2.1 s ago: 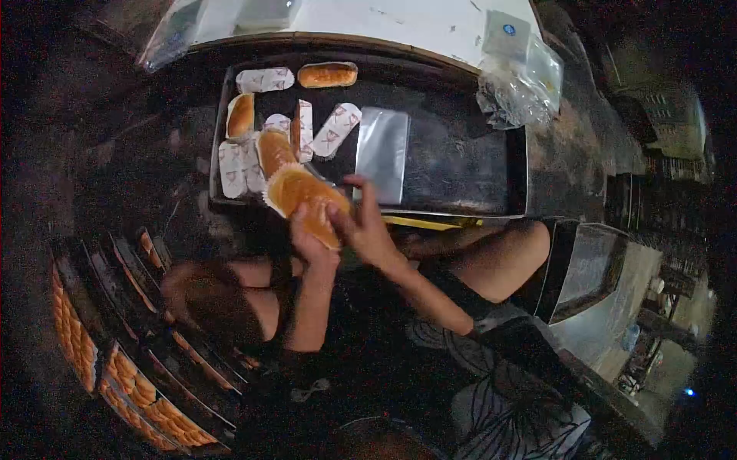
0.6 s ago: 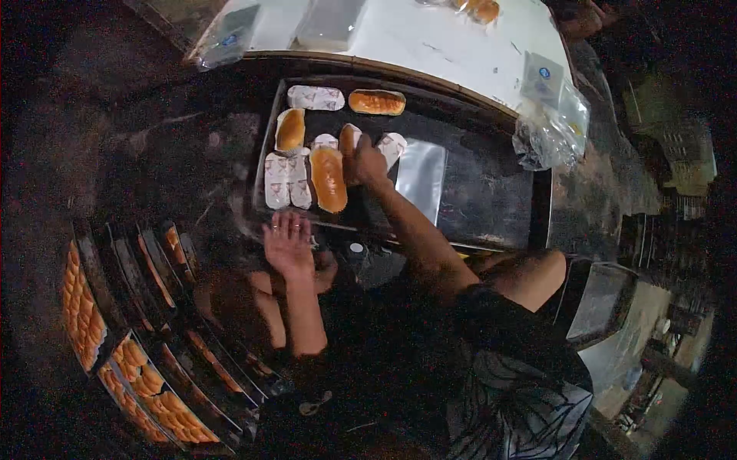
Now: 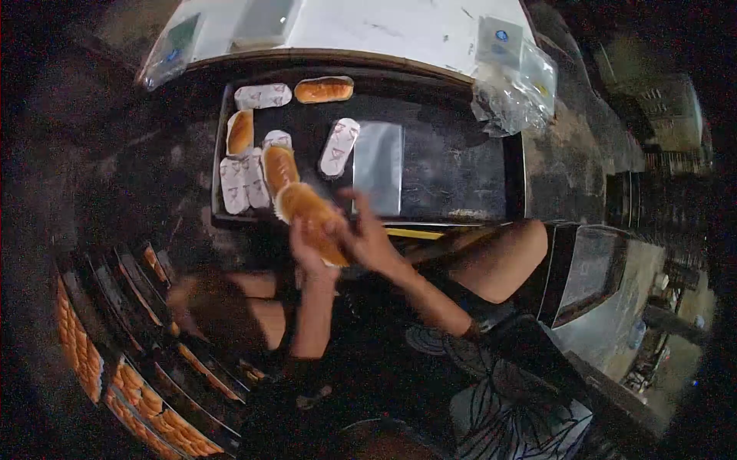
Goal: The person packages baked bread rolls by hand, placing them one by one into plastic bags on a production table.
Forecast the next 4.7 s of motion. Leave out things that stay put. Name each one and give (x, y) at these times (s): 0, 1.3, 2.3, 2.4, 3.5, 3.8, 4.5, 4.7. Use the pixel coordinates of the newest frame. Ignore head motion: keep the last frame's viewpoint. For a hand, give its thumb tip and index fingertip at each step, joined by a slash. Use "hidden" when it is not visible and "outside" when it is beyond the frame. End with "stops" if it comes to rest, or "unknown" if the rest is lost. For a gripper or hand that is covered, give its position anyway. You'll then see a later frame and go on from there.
bread roll in paper liner: (280, 169) (276, 175) (369, 164) (419, 52) hidden hidden hidden hidden
bread roll in paper liner: (339, 147) (339, 147) (339, 147) (339, 147) (328, 148) (321, 242) (337, 243) (361, 246)
clear plastic bag: hidden (253, 222) (371, 166) (407, 58) hidden hidden hidden hidden
clear plastic bag: hidden hidden hidden hidden (252, 202) (266, 214) (275, 195) (278, 194)
left hand: (294, 221)/(311, 203) (249, 216)/(261, 206) (375, 224)/(363, 203) (376, 222)/(369, 201) (233, 219)/(240, 204) (244, 223)/(248, 204) (282, 204)/(296, 188) (258, 193)/(275, 177)
right hand: (332, 236)/(344, 200) (284, 196)/(292, 193) (381, 143)/(380, 136) (388, 87)/(400, 69) (333, 144)/(321, 130) (341, 222)/(337, 203) (347, 245)/(347, 217) (369, 238)/(362, 221)

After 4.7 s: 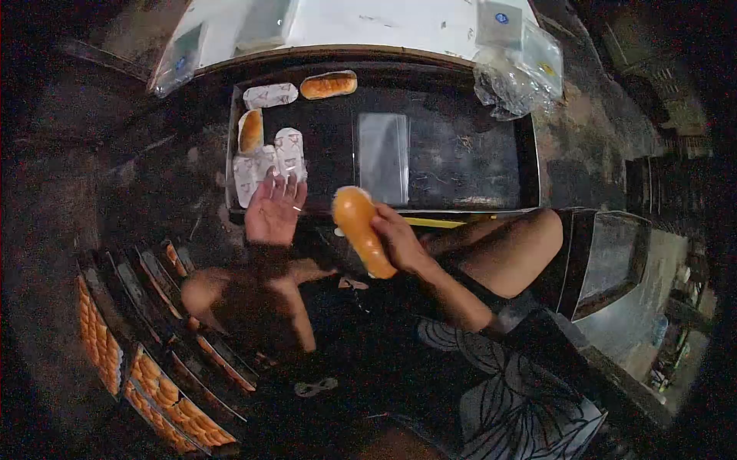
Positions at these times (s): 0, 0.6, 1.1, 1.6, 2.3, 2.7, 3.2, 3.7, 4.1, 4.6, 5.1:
bread roll in paper liner: (363, 231) (341, 217) (395, 24) hidden hidden hidden hidden hidden hidden hidden hidden
bread roll in paper liner: (290, 154) (290, 154) (290, 154) (290, 154) (302, 135) (312, 121) (355, 220) (338, 205) hidden hidden hidden
clear plastic bag: (280, 184) (323, 178) (388, 38) hidden hidden hidden hidden hidden hidden hidden hidden
clear plastic bag: hidden hidden hidden (350, 194) (242, 218) (252, 221) (312, 186) (328, 193) hidden hidden hidden
clear plastic bag: hidden hidden hidden hidden hidden hidden (429, 183) (429, 183) (425, 193) (386, 225) (308, 209)
left hand: (261, 184)/(277, 168) (313, 212)/(328, 190) (380, 216)/(377, 202) (370, 206)/(367, 201) (221, 226)/(234, 210) (234, 226)/(246, 210) (307, 201)/(309, 181) (341, 215)/(340, 200) (427, 213)/(423, 201) (384, 233)/(381, 218) (336, 220)/(334, 216)
right hand: (368, 222)/(363, 207) (340, 220)/(366, 178) (388, 71)/(400, 44) (374, 204)/(374, 207) (297, 149)/(297, 141) (321, 139)/(316, 122) (358, 224)/(375, 185) (367, 232)/(374, 196) (410, 140)/(420, 109) (390, 231)/(397, 223) (338, 208)/(335, 198)

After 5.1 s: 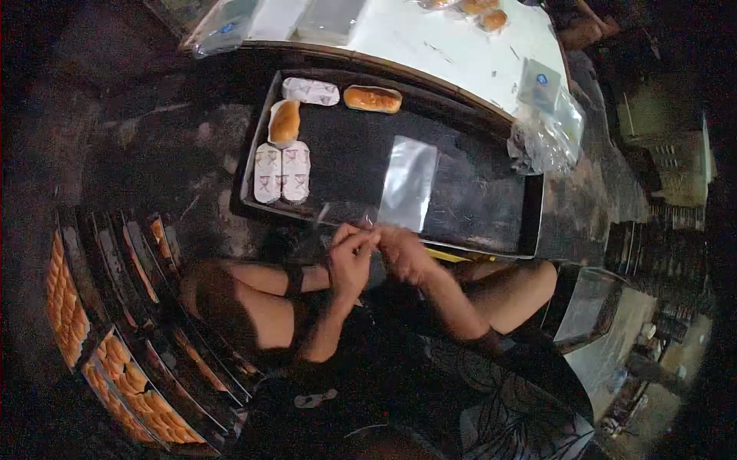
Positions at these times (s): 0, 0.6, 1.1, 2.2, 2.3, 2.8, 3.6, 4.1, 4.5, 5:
bread roll in paper liner: (296, 171) (284, 169) (346, 169) (363, 249) (371, 250) (420, 201) hidden hidden hidden hidden
bread roll in paper liner: (268, 172) (260, 174) (400, 192) (400, 192) (400, 192) (400, 192) (432, 197) (523, 237) stops
bread roll in paper liner: (310, 91) (310, 91) (310, 91) (310, 91) (310, 91) (310, 91) (310, 91) (398, 125) (455, 182) (455, 182)
bread roll in paper liner: (283, 122) (284, 121) (360, 125) (413, 157) (413, 157) (413, 157) (413, 157) (435, 154) (510, 190) (510, 190)
stack of clear plastic bags: (409, 183) (409, 183) (409, 183) (409, 183) (409, 183) (409, 183) (433, 188) (523, 260) (442, 166) (401, 183)
clear plastic bag: (349, 223) (256, 223) (280, 214) (310, 215) (341, 225) (427, 203) hidden hidden hidden hidden
left hand: (380, 241)/(376, 237) (230, 223)/(229, 213) (262, 209)/(261, 201) (291, 216)/(294, 199) (327, 220)/(334, 201) (424, 261)/(420, 248) (384, 203)/(375, 174) (397, 137)/(389, 107) (384, 185)/(374, 170) (387, 240)/(383, 233)
right hand: (380, 229)/(374, 217) (262, 168)/(264, 143) (325, 118)/(322, 98) (381, 251)/(384, 216) (396, 250)/(408, 218) (447, 202)/(451, 188) (432, 198)/(436, 199) (526, 272)/(525, 274) (458, 193)/(456, 191) (421, 244)/(433, 232)

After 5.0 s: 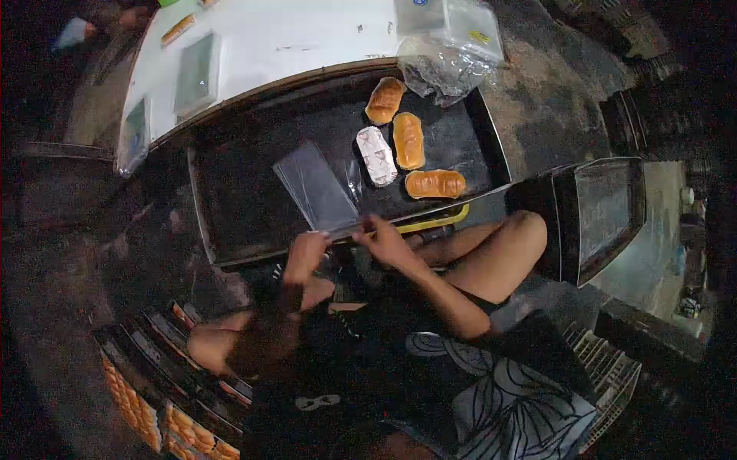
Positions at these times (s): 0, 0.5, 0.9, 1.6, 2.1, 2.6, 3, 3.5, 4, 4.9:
bread roll in paper liner: (435, 184) (435, 184) (435, 184) (435, 184) (435, 184) (435, 184) (435, 184) (435, 184) (405, 184) (321, 27)
bread roll in paper liner: (375, 155) (375, 155) (372, 150) (295, 236) hidden hidden hidden hidden hidden hidden
stack of clear plastic bags: (317, 187) (317, 187) (317, 187) (317, 187) (314, 186) (325, 170) (326, 179) stops
clear plastic bag: (341, 233) (334, 228) (262, 247) (274, 221) hidden hidden hidden hidden hidden hidden
clear plastic bag: hidden hidden hidden hidden hidden hidden (339, 260) (302, 210) (272, 233) (305, 31)
left hand: (331, 244)/(327, 238) (349, 243)/(348, 237) (250, 246)/(258, 235) (282, 247)/(291, 227) (296, 203)/(292, 199) (339, 210)/(322, 187) (339, 243)/(334, 240) (324, 230)/(325, 216) (257, 240)/(263, 230) (349, 237)/(348, 228)
right hand: (353, 236)/(363, 218) (354, 228)/(348, 232) (349, 187)/(369, 157) (311, 253)/(324, 210) (320, 163)/(346, 125) (346, 195)/(346, 170) (357, 268)/(364, 256) (365, 219)/(342, 211) (420, 206)/(430, 178) (292, 123)/(295, 88)

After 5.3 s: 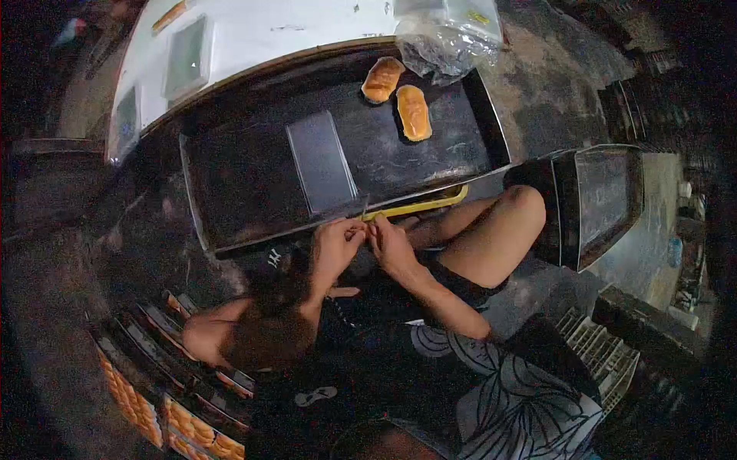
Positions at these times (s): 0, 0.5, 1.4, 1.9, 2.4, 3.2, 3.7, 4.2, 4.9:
dark-topped bread roll in paper liner: (382, 79) (382, 79) (382, 79) (376, 84) (292, 214) hidden hidden hidden hidden
bread roll in paper liner: (413, 113) (413, 113) (413, 113) (413, 113) (413, 113) (413, 113) (413, 113) (416, 159) (292, 215)
clear plastic bag: (364, 221) (372, 183) (350, 170) (252, 204) (242, 203) hidden hidden hidden hidden
clear plastic bag: hidden hidden hidden hidden hidden (321, 220) (348, 177) (264, 211) (279, 206)
left hand: (359, 234)/(357, 229) (370, 234)/(366, 204) (364, 205)/(359, 199) (235, 209)/(244, 196) (264, 210)/(266, 190) (323, 223)/(320, 215) (353, 216)/(347, 202) (251, 214)/(258, 201) (291, 220)/(312, 206)
right hand: (364, 240)/(372, 232) (388, 177)/(387, 158) (375, 167)/(357, 163) (359, 102)/(382, 82) (319, 229)/(305, 209) (318, 208)/(317, 187) (359, 179)/(350, 164) (429, 165)/(421, 143) (328, 227)/(328, 200)

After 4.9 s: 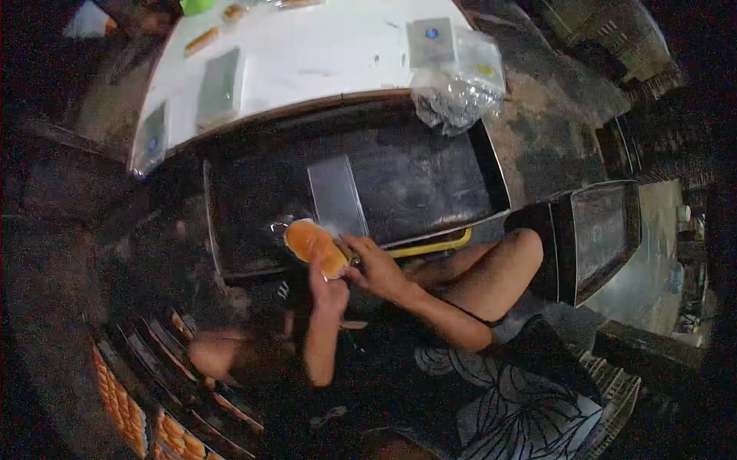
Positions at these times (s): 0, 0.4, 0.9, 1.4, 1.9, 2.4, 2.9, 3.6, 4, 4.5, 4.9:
bread roll in paper liner: (316, 247) outside hidden hidden hidden hidden hidden hidden hidden hidden hidden
stack of clear plastic bags: (337, 198) (337, 205) (329, 194) (357, 67) (172, 206) stops
clear plastic bag: (304, 238) outside hidden hidden hidden hidden hidden hidden hidden hidden hidden
metal baking tray: hidden hidden hidden hidden (116, 414) (117, 409) (151, 411) (128, 418) (118, 401) (136, 393) (122, 441)
batch of bread rolls in paper liners: hidden hidden hidden hidden (114, 417) (116, 410) (148, 395) (151, 394) (151, 368) (154, 333) (154, 333)
left hand: (312, 252)/(331, 242) (313, 218)/(315, 219) (327, 222)/(322, 220) (267, 283)/(259, 273) (187, 437)/(181, 440) (148, 393)/(151, 401) (224, 406)/(207, 397) (145, 435)/(134, 431) (101, 354)/(98, 356) (115, 365)/(114, 365) (95, 399)/(94, 395)
right hand: (347, 261)/(348, 237) (339, 162)/(361, 143) (348, 217)/(354, 209) (365, 74)/(365, 75) (277, 150)/(278, 123) (268, 237)/(263, 216) (176, 317)/(175, 301) (254, 393)/(262, 379) (324, 448)/(345, 434) (298, 354)/(328, 362) (144, 440)/(157, 430)

